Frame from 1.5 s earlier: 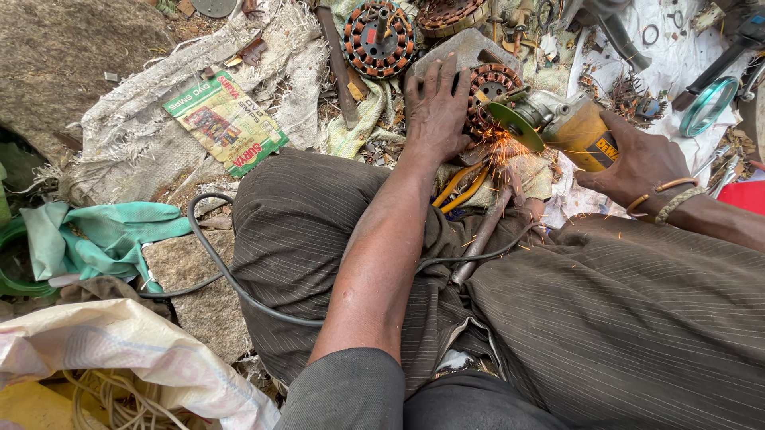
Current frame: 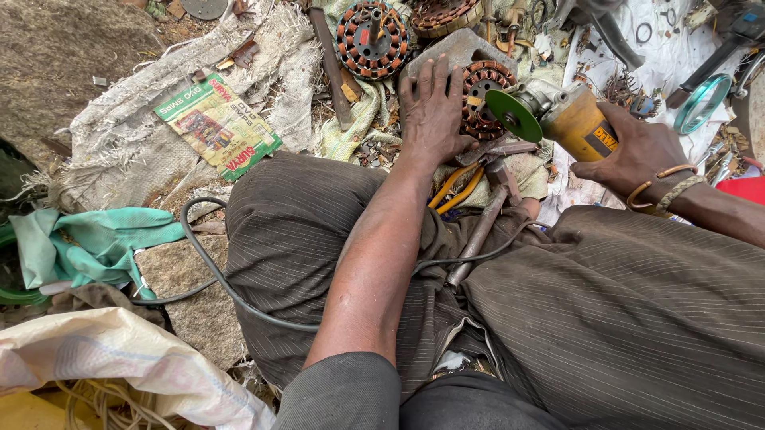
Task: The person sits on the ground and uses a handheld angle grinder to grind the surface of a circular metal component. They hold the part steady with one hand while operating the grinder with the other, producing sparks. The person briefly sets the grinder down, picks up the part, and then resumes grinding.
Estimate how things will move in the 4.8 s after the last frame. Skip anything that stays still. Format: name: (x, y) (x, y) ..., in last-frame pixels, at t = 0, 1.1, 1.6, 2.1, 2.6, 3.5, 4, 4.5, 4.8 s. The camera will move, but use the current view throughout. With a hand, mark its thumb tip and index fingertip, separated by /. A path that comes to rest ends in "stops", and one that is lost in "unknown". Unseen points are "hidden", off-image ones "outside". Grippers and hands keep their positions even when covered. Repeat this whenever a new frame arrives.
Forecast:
yellow angle grinder with green disc: (569, 122) (593, 132) (580, 129) (573, 125) (639, 133) (631, 143) (600, 138) (613, 146) (602, 143)
copper-wound stator with long shaft: (484, 98) (488, 97) (485, 98) (482, 98) (484, 98) (480, 101) (486, 103) (483, 114) (482, 112)
left hand: (474, 152)/(455, 68) (478, 152)/(466, 59) (459, 143)/(445, 60) (457, 138)/(442, 62) (470, 123)/(481, 116) (466, 104)/(476, 92) (475, 88)/(475, 73) (464, 107)/(455, 106) (466, 115)/(452, 115)
right hand: (571, 170)/(597, 111) (599, 183)/(622, 122) (581, 176)/(609, 115) (572, 175)/(594, 116) (646, 190)/(677, 124) (630, 195)/(665, 141) (612, 191)/(636, 126) (611, 196)/(643, 152) (599, 193)/(631, 147)

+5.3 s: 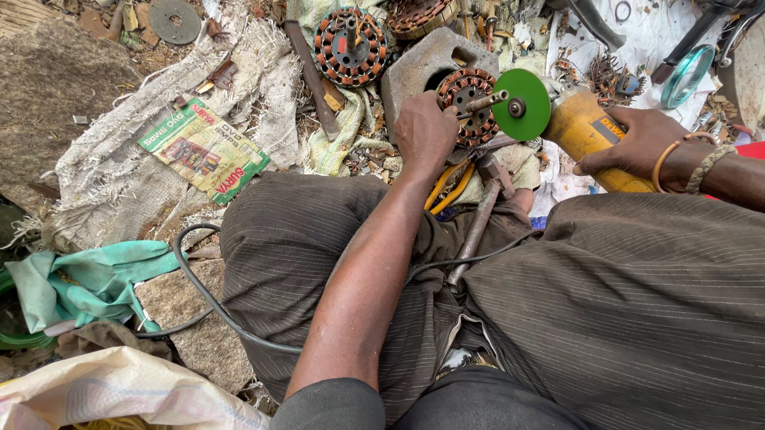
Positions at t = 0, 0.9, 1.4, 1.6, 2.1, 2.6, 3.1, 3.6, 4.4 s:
yellow angle grinder with green disc: (577, 122) (569, 111) (577, 113) (608, 118) (590, 116) (565, 108) (564, 100) (573, 105) (574, 111)
left hand: (455, 112)/(442, 119) (454, 111)/(442, 116) (449, 108)/(440, 113) (442, 110)/(433, 114) (455, 124)/(427, 74) (456, 122)/(448, 102) (448, 118)/(443, 96) (447, 116)/(445, 95) (444, 120)/(441, 102)
right hand: (580, 172)/(610, 113) (571, 163)/(605, 100) (585, 167)/(615, 114) (603, 172)/(634, 130) (585, 171)/(618, 112) (570, 160)/(595, 107) (571, 151)/(590, 95) (584, 159)/(600, 94) (574, 165)/(601, 108)

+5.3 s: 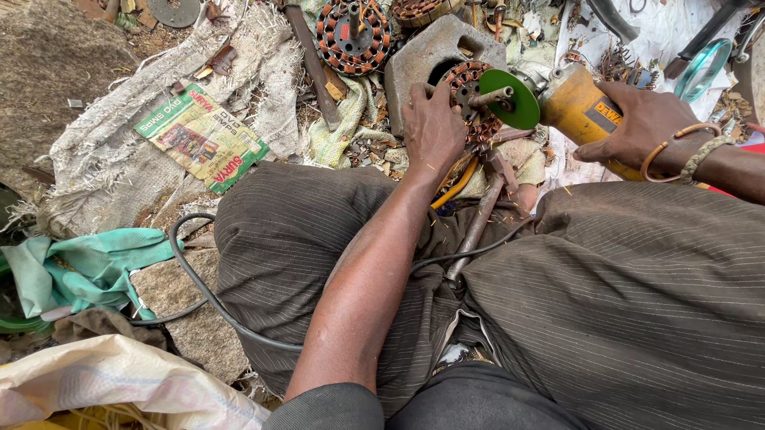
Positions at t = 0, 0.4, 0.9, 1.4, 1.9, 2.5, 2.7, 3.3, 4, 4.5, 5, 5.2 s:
yellow angle grinder with green disc: (575, 103) (580, 107) (604, 112) (610, 103) (585, 94) (581, 87) (581, 89) (618, 97) (587, 102) outside (691, 117) (666, 133)
left hand: (453, 114)/(449, 94) (452, 112)/(448, 90) (479, 145)/(457, 59) (482, 117)/(468, 102) (462, 111)/(460, 105) (464, 112)/(458, 100) (461, 112)/(457, 102) (460, 114)/(465, 101) (452, 116)/(459, 117) (474, 128)/(466, 112) (593, 202)/(559, 176) (621, 222)/(559, 191)
right hand: (577, 159)/(600, 93) (586, 164)/(608, 104) (602, 166)/(636, 116) (601, 158)/(642, 106) (584, 149)/(617, 92) (583, 142)/(610, 76) (583, 144)/(612, 67) (611, 149)/(647, 90) (586, 155)/(620, 96) (714, 73)/(707, 56) (678, 122)/(648, 104) (634, 140)/(599, 126)

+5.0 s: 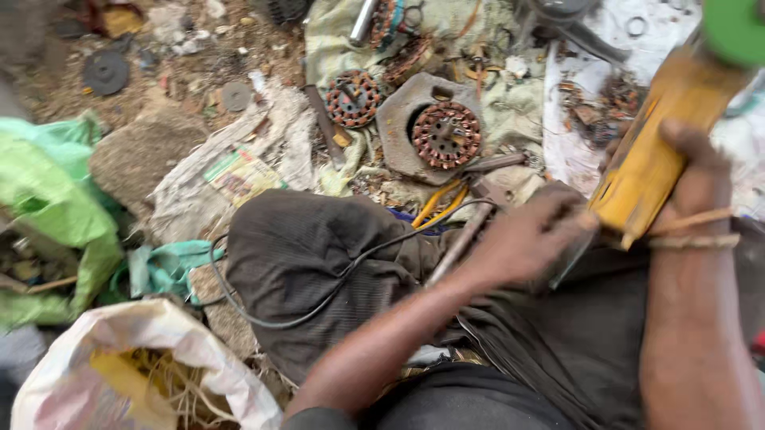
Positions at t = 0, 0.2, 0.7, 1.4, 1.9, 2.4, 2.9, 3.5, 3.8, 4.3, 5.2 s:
yellow angle grinder with green disc: (672, 125) (643, 143) (681, 132) (393, 43) (221, 49) (239, 75) stops
copper-wound stator with long shaft: (446, 133) (446, 133) (446, 133) (446, 133) (446, 133) (447, 137) (462, 139) (508, 28) (495, 35) stops
rusty brown copper-wound stator: (406, 60) (406, 60) (406, 60) (406, 60) (406, 60) (406, 60) (406, 60) (406, 60) (406, 60) (417, 61) (434, 74)
left hand: (580, 218)/(558, 197) (614, 239)/(565, 213) (618, 228)/(575, 202) (430, 142)/(393, 118) (267, 91)/(241, 90) (269, 132)/(244, 134) (382, 170)/(386, 153) (392, 189)/(395, 191) (398, 193)/(402, 194) stops
right hand: (672, 132)/(647, 118) (631, 155)/(602, 146) (636, 138)/(615, 132) (532, 158)/(522, 126) (528, 175)/(519, 157) (459, 152)/(470, 127) (493, 136)/(504, 129) (561, 12)/outside (471, 63)/(477, 57) (458, 51)/(472, 52) (480, 84)/(488, 61)

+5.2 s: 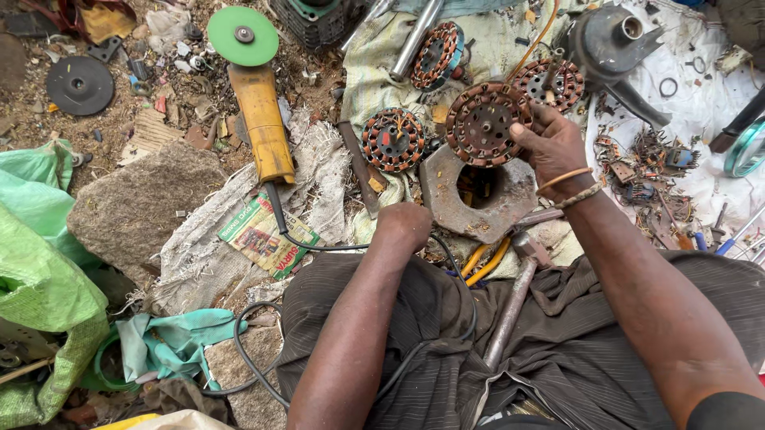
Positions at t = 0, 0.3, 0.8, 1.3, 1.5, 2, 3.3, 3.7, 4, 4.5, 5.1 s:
yellow angle grinder with green disc: (256, 105) (256, 105) (256, 105) (256, 105) (256, 105) (256, 105) (256, 105) (256, 105) (250, 81) (245, 88) (336, 61)
rusty brown copper-wound stator: (488, 124) (498, 156) (488, 202) (488, 202) (488, 202) (462, 179) (481, 188) stops
left hand: (415, 230)/(417, 229) (408, 229)/(411, 227) (408, 208)/(413, 204) (381, 391)/(354, 332) outside/(299, 426) (203, 425)/(194, 420) outside/(453, 421) (361, 176)/(354, 169) (295, 129)/(244, 104) (278, 137)/(228, 122) (349, 179)/(261, 122)
right hand: (516, 128)/(520, 102) (525, 162)/(529, 139) (507, 233)/(504, 220) (403, 344)/(375, 309) (360, 364)/(358, 308) (438, 204)/(476, 161) (617, 240)/(633, 219) (626, 235)/(626, 208) (678, 283)/(687, 258) (592, 295)/(577, 278) (530, 263)/(502, 220)

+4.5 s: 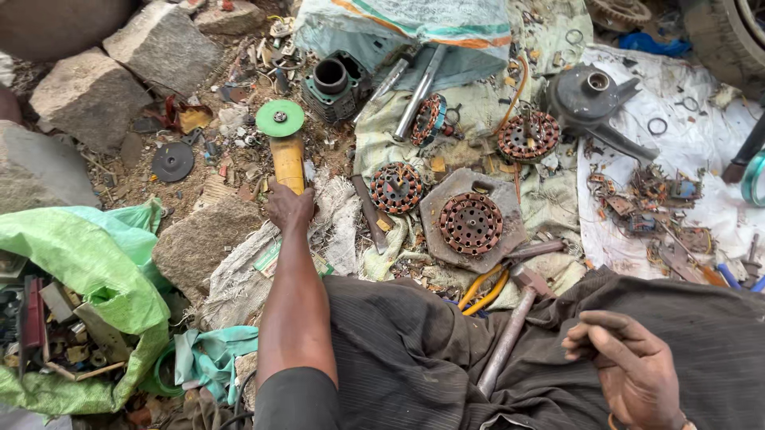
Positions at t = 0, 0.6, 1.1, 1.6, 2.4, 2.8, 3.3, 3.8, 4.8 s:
yellow angle grinder with green disc: (287, 155) (322, 127) outside outside (594, 173) (582, 191) (576, 189) (574, 189) (595, 183)
left hand: (313, 193)/(275, 183) (349, 215)/(280, 174) (696, 387)/(651, 293) (715, 303)/(672, 193) (703, 302)/(674, 263) (576, 363)/(570, 355) (438, 236)/(439, 233) (441, 239)/(446, 235) (484, 252)/(470, 184)
right hand: (604, 328)/(588, 312) (512, 284)/(492, 250) (691, 324)/(696, 280) (715, 168)/(726, 116) (593, 204)/(620, 166) (618, 222)/(619, 175) (620, 221)/(614, 172) (615, 220)/(612, 173) (632, 220)/(629, 171)

